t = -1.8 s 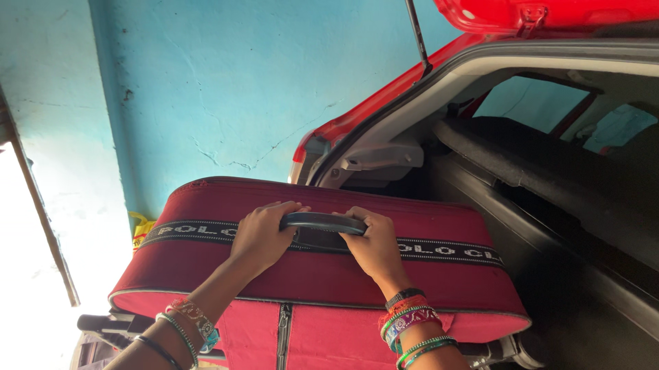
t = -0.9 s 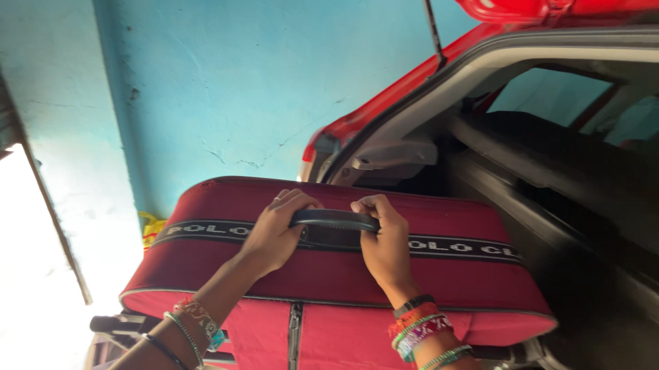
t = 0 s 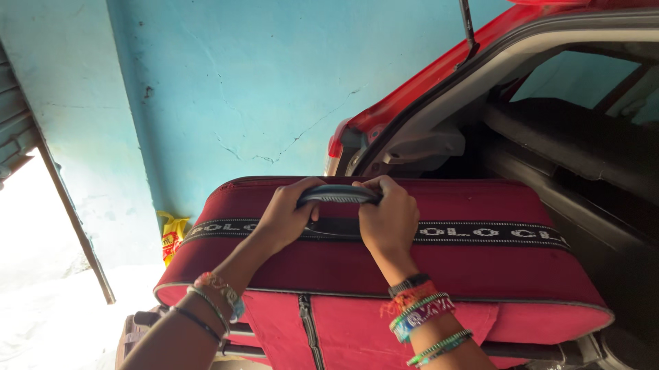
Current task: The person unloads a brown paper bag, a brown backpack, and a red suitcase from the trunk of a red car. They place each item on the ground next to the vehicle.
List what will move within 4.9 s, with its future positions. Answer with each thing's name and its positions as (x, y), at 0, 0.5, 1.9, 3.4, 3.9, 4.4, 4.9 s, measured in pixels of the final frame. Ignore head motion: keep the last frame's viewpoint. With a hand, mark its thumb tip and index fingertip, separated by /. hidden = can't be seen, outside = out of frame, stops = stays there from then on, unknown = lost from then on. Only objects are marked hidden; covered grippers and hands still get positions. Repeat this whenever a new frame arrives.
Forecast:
red suitcase: (355, 267) (363, 267) (368, 256) (242, 267) (209, 274) (186, 272) (147, 284)
left hand: (317, 203)/(330, 194) (338, 197)/(346, 190) (358, 199)/(346, 195) (210, 220)/(201, 219) (171, 232)/(156, 235) (152, 230)/(129, 226) (122, 236)/(102, 228)
right hand: (359, 187)/(363, 191) (383, 202)/(384, 195) (374, 204)/(385, 197) (224, 203)/(234, 204) (186, 217)/(192, 216) (157, 209)/(165, 212) (134, 216)/(141, 219)

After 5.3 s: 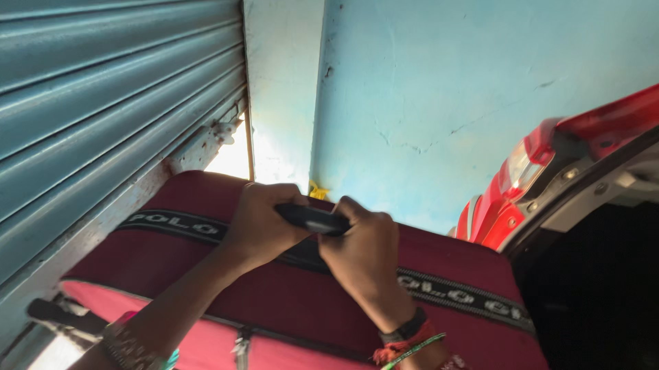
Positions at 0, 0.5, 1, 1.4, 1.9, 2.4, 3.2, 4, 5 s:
red suitcase: (304, 283) (368, 293) (375, 271) (371, 249) (365, 232) (352, 229) (370, 237) (371, 248) (364, 251)
left hand: (310, 229)/(300, 220) (368, 249)/(361, 241) (378, 247)/(379, 238) (385, 231)/(380, 226) (362, 222)/(365, 215) (355, 231)/(362, 227) (369, 234)/(380, 235) (365, 254)/(377, 260) (361, 262)/(370, 268)
right hand: (322, 220)/(329, 228) (382, 247)/(393, 254) (392, 249)/(401, 255) (380, 242)/(383, 236) (366, 217)/(369, 227) (362, 228)/(359, 234) (378, 232)/(373, 238) (376, 245)/(371, 254) (371, 256)/(365, 263)

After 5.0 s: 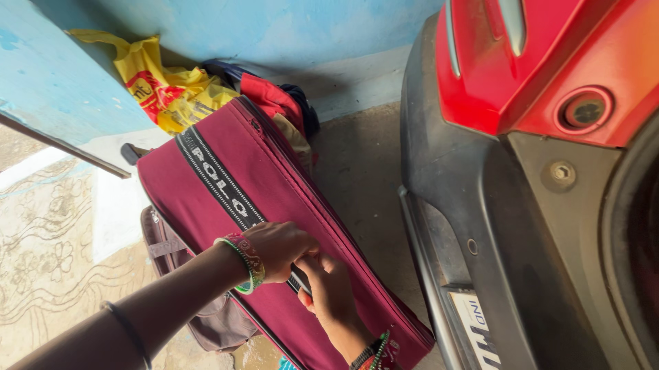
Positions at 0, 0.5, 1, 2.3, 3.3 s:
red suitcase: (278, 238) (280, 232) (281, 226) (293, 231) (333, 364)
left hand: (283, 263)/(310, 259) (294, 266)/(323, 263) (302, 269)/(326, 271) (313, 282)/(344, 256) (334, 320)/(372, 211)
right hand: (298, 253)/(294, 271) (309, 255)/(308, 272) (317, 265)/(314, 278) (344, 292)/(349, 274) outside/(471, 254)

